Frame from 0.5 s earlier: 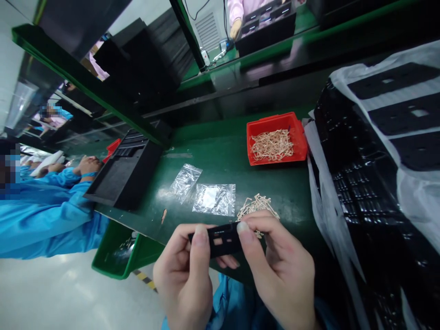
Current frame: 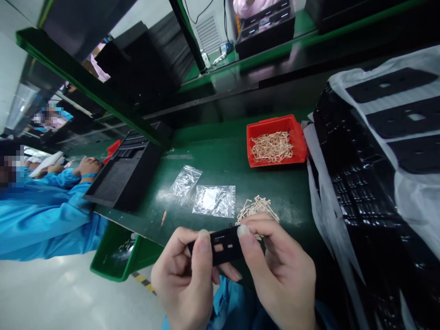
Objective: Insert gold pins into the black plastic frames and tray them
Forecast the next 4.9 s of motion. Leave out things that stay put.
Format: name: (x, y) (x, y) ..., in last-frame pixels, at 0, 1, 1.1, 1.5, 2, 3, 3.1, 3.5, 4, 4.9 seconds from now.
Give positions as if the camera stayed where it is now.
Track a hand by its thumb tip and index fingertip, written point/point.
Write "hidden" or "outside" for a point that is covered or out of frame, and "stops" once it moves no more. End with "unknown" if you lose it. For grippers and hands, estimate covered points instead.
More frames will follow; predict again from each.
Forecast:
small black plastic frame: (224, 246) (228, 243) (228, 241) (237, 247) (229, 255) (229, 256) (229, 256) (232, 251) (234, 256) (223, 254)
left hand: (205, 229)/(212, 251) (208, 233)/(220, 241) (209, 228)/(219, 241) (212, 230)/(226, 248) (205, 236)/(221, 250) (208, 234)/(219, 249) (209, 234)/(219, 250) (214, 234)/(225, 244) (219, 239)/(224, 248) (215, 234)/(224, 242)
right hand: (244, 231)/(240, 244) (248, 231)/(246, 247) (250, 231)/(247, 244) (259, 231)/(250, 250) (253, 240)/(248, 258) (253, 236)/(244, 255) (252, 236)/(244, 253) (256, 236)/(248, 249) (256, 242)/(251, 258) (250, 237)/(246, 240)

